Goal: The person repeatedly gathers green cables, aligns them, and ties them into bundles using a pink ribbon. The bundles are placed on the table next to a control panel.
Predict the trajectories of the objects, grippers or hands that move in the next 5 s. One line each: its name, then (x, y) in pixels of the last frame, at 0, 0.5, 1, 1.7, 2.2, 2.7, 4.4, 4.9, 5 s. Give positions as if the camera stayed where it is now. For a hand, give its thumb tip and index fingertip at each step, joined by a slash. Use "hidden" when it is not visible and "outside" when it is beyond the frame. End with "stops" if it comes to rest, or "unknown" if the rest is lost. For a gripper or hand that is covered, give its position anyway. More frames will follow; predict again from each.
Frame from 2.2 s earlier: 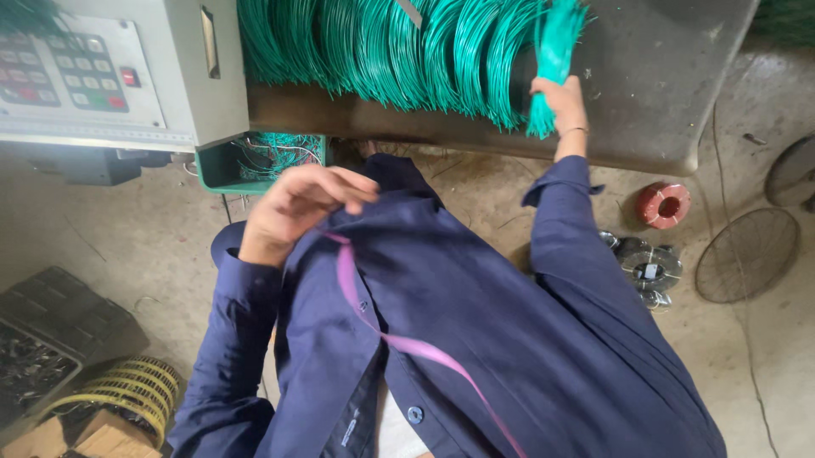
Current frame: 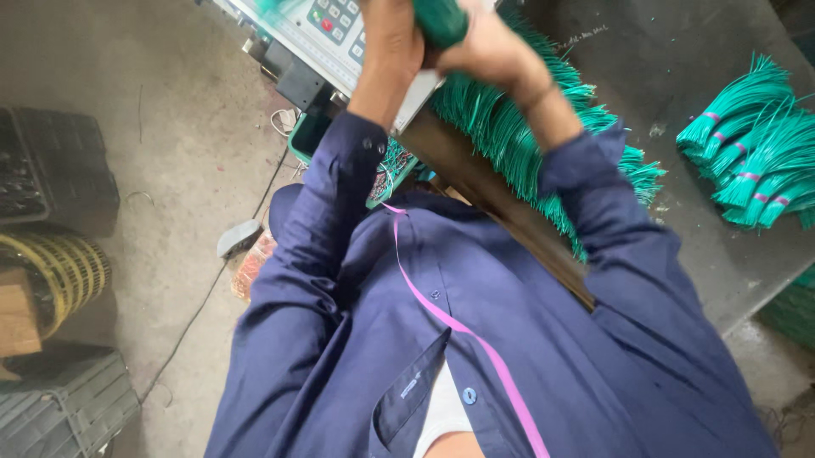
green cable bundle: (436, 19) (375, 40) (384, 71) (422, 85) (447, 95) (402, 81) hidden hidden hidden
few loose green cable strands: hidden hidden (657, 48) (643, 62) (635, 67) (628, 72) hidden hidden hidden
right hand: (431, 67)/(423, 35) (443, 112)/(428, 120) (652, 68)/(626, 92) (640, 138)/(606, 138) (504, 154)/(495, 156) (629, 113)/(609, 135) unknown

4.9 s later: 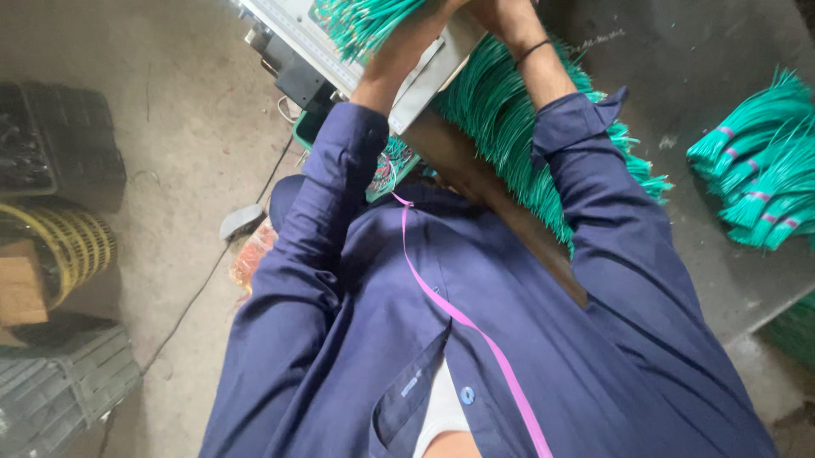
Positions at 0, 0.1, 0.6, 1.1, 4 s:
green cable bundle: hidden hidden (380, 50) (463, 117) (316, 242)

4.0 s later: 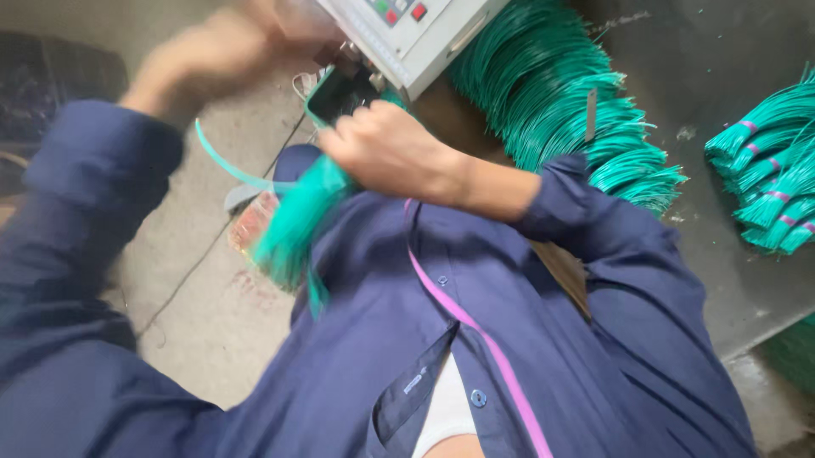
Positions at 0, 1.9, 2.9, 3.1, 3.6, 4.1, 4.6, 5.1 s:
green cable bundle: (316, 197) (518, 126) (530, 119) (532, 118) (536, 96) (526, 114) (534, 89) (538, 99)
pink ribbon: (458, 313) (455, 166) (523, 132) (524, 132) (526, 120) (517, 133) (462, 149) (519, 110)
right hand: (354, 161)/(355, 150) (527, 144)/(521, 132) (540, 150)/(539, 140) (534, 155)/(537, 162) (528, 123)/(532, 109) (526, 128)/(529, 128) (499, 101)/(512, 98) (535, 108)/(565, 84)

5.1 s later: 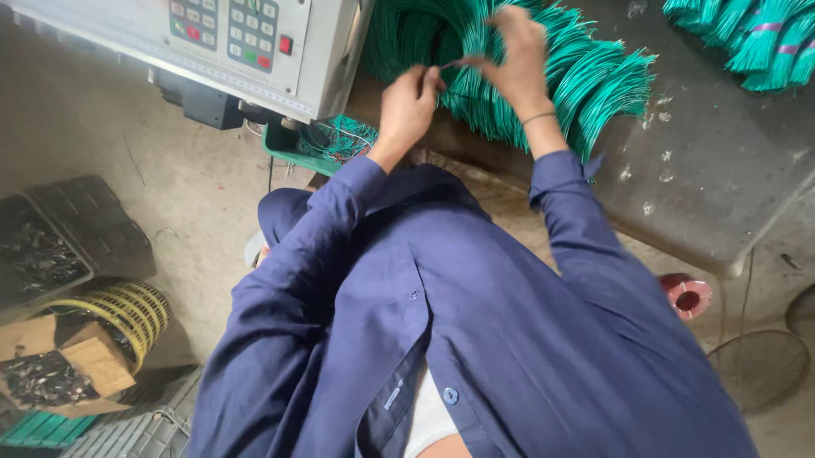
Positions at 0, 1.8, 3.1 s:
pink ribbon: (453, 64) (352, 142) (452, 321)
left hand: (444, 66)/(444, 79) (357, 143)/(352, 159) (392, 165)/(431, 211)
right hand: (467, 55)/(486, 17) (700, 76)/(698, 86) (582, 136)/(604, 128)

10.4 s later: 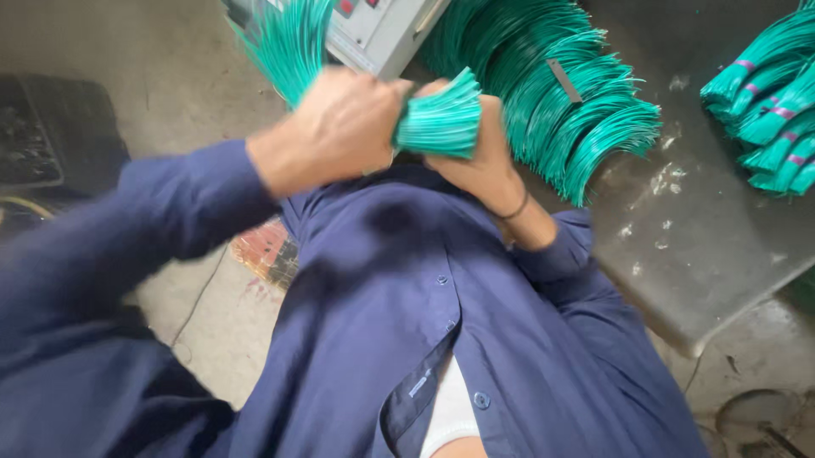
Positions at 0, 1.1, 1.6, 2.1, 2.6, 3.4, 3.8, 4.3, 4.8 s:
green cable bundle: (401, 117) (520, 89) (538, 58) (524, 77) (527, 75) (515, 80) stops
pink ribbon: hidden (475, 126) (517, 94) (513, 110) (524, 112) (505, 115) (506, 114) (497, 110) (494, 106)
left hand: (362, 114)/(360, 102) (550, 81)/(538, 48) (537, 90)/(527, 86) (505, 83)/(507, 83) (527, 113)/(523, 108) (520, 112)/(518, 117) (521, 109)/(520, 111) (508, 114)/(499, 105) (501, 111)/(495, 104)
right hand: (426, 117)/(421, 111) (522, 112)/(511, 99) (522, 95)/(517, 83) (535, 127)/(532, 116) (528, 95)/(520, 111) (511, 112)/(505, 104) (506, 105)/(508, 99) (500, 116)/(502, 110) (500, 116)/(497, 105)

